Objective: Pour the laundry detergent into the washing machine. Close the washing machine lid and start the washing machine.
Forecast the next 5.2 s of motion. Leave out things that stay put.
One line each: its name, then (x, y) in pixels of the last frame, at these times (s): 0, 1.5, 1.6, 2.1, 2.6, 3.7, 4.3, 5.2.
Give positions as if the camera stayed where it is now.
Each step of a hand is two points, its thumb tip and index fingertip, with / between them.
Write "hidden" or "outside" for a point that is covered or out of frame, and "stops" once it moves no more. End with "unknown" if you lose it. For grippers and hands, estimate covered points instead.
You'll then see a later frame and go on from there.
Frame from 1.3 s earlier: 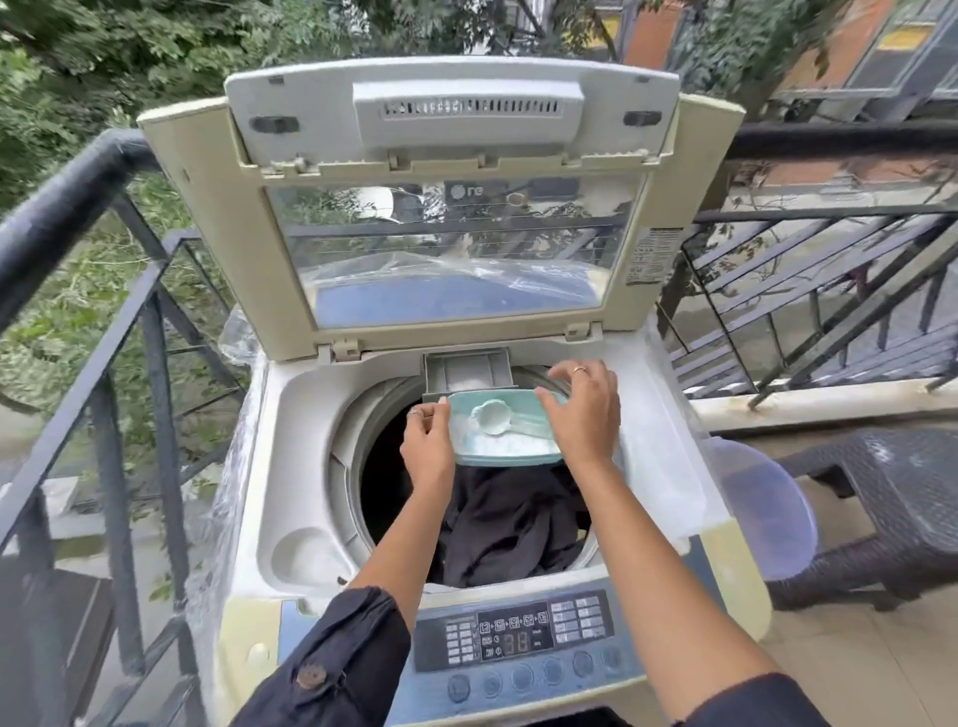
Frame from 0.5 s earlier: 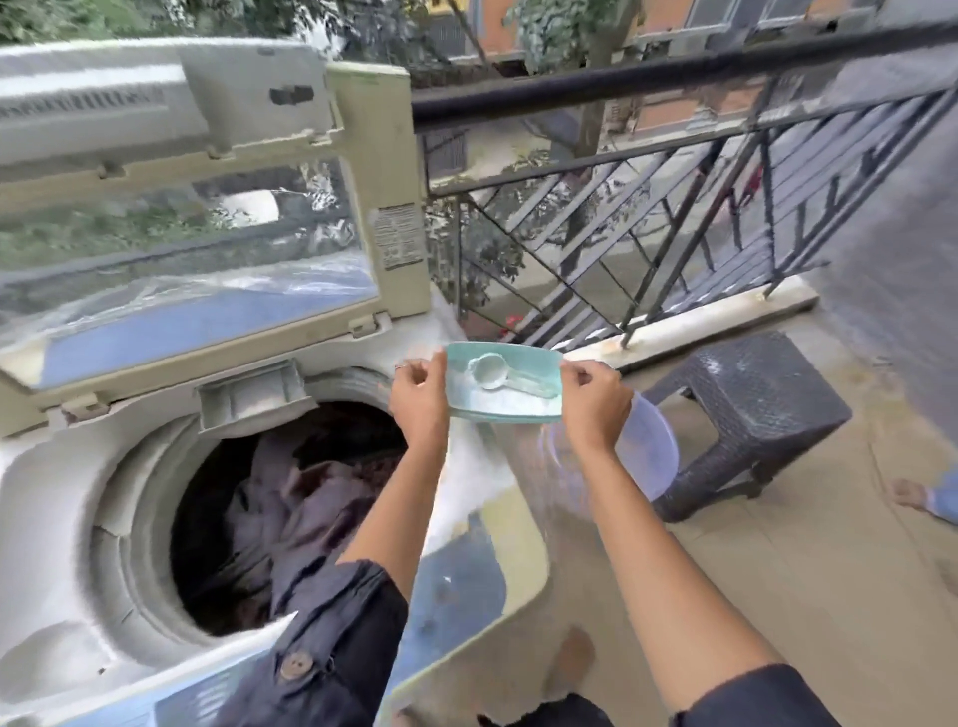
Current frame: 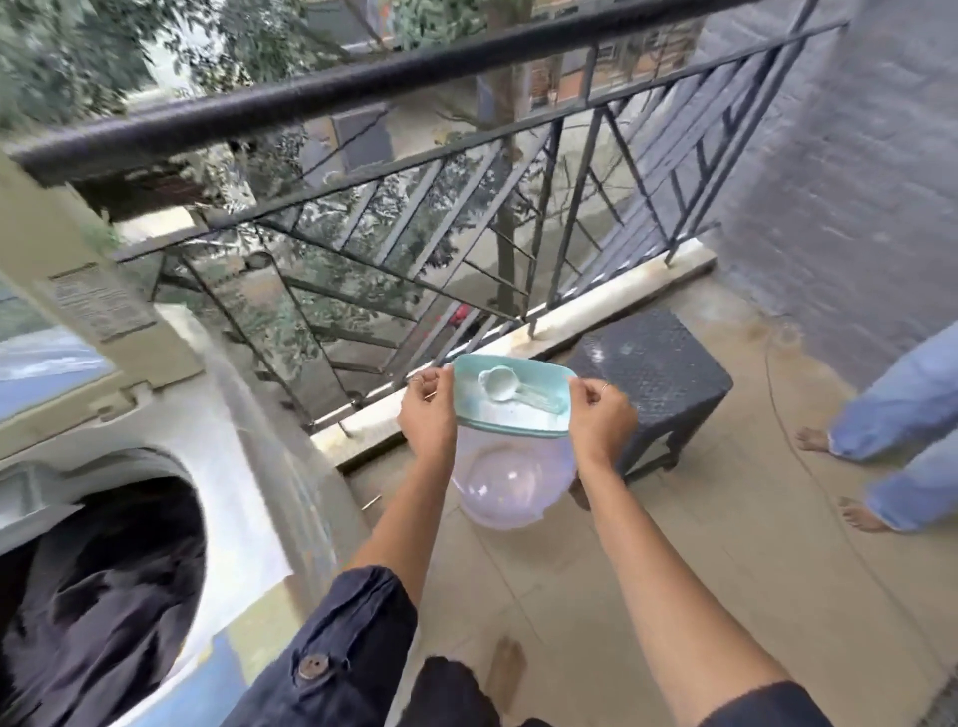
teal detergent tub with scoop: (512, 396) (626, 380) (627, 381) (634, 365) (628, 363) (628, 363) hidden hidden
left hand: (447, 367)/(450, 382) (601, 359)/(608, 351) (596, 363)/(605, 354) (607, 343)/(610, 339) (594, 312)/(594, 307) (36, 582)/(92, 585) outside outside
right hand: (578, 379)/(573, 386) (660, 388)/(664, 391) (658, 389)/(661, 392) (667, 365)/(673, 368) (657, 325)/(653, 324) (212, 479)/(230, 501) (22, 537)/(9, 568) (39, 508)/(51, 514)

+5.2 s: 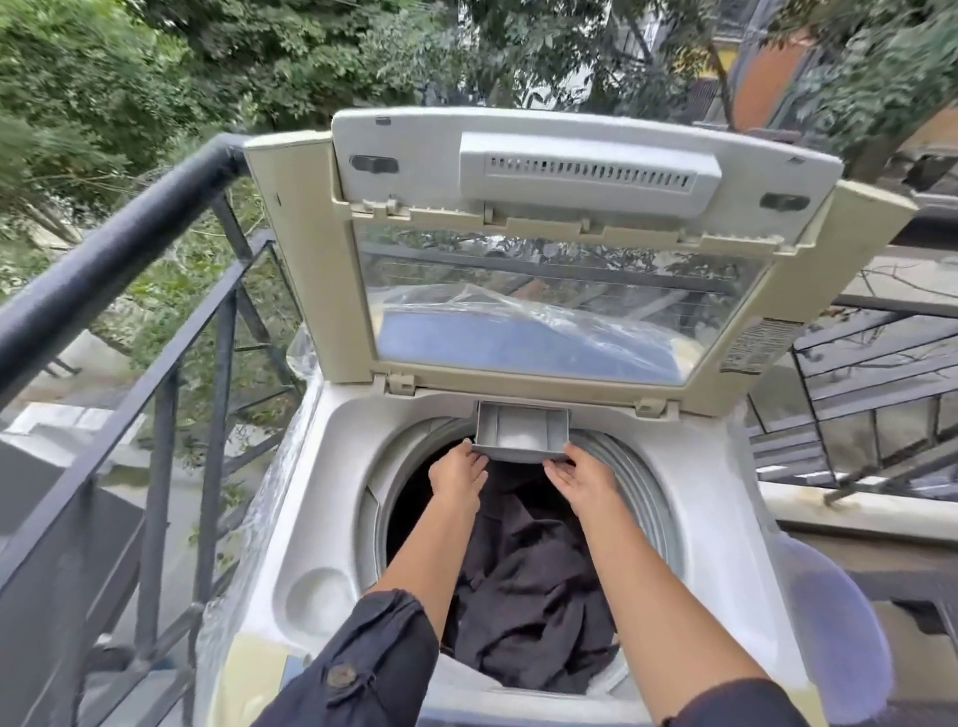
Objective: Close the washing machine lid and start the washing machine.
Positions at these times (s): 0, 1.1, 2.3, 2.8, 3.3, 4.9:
folding washing machine lid with window: (546, 270) (546, 270) (563, 277) (564, 284) (566, 292) (530, 526)
left hand: (473, 442)/(479, 448) (481, 413)/(479, 413) (459, 135)/(462, 221) unknown
right hand: (554, 448)/(548, 454) (555, 414)/(557, 416) (720, 158)/(689, 234) unknown

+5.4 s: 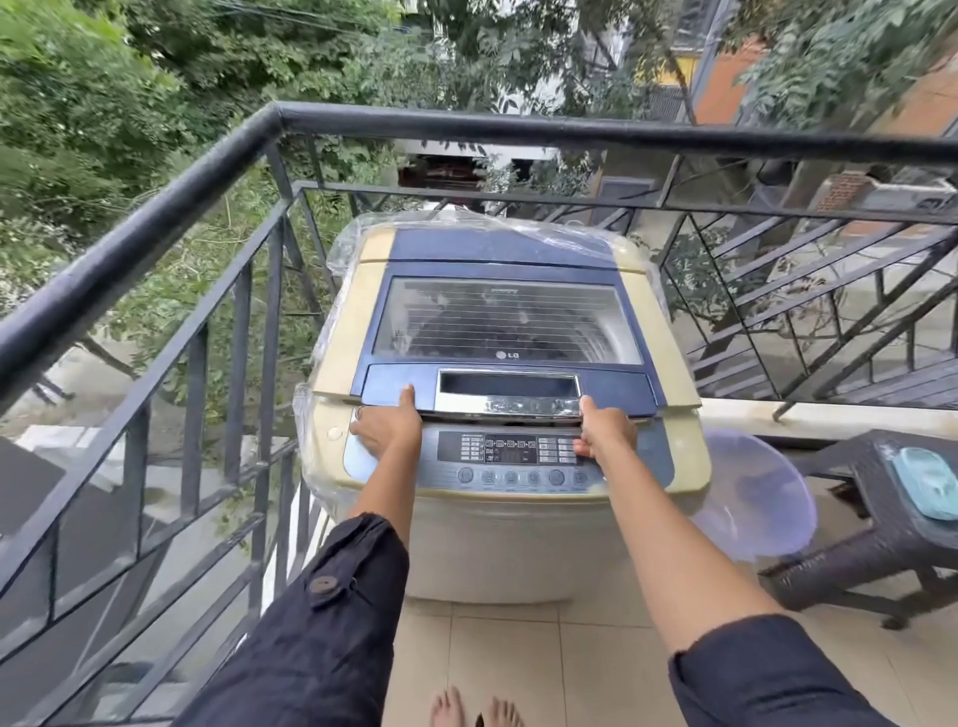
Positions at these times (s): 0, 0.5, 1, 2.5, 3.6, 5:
left hand: (408, 384)/(369, 416) (406, 402)/(376, 420) (426, 426)/(411, 417) (406, 452)/(417, 420) stops
right hand: (588, 395)/(580, 427) (593, 420)/(582, 434) (598, 421)/(591, 440) (634, 494)/(630, 460) (623, 502)/(625, 458) (620, 501)/(636, 463)

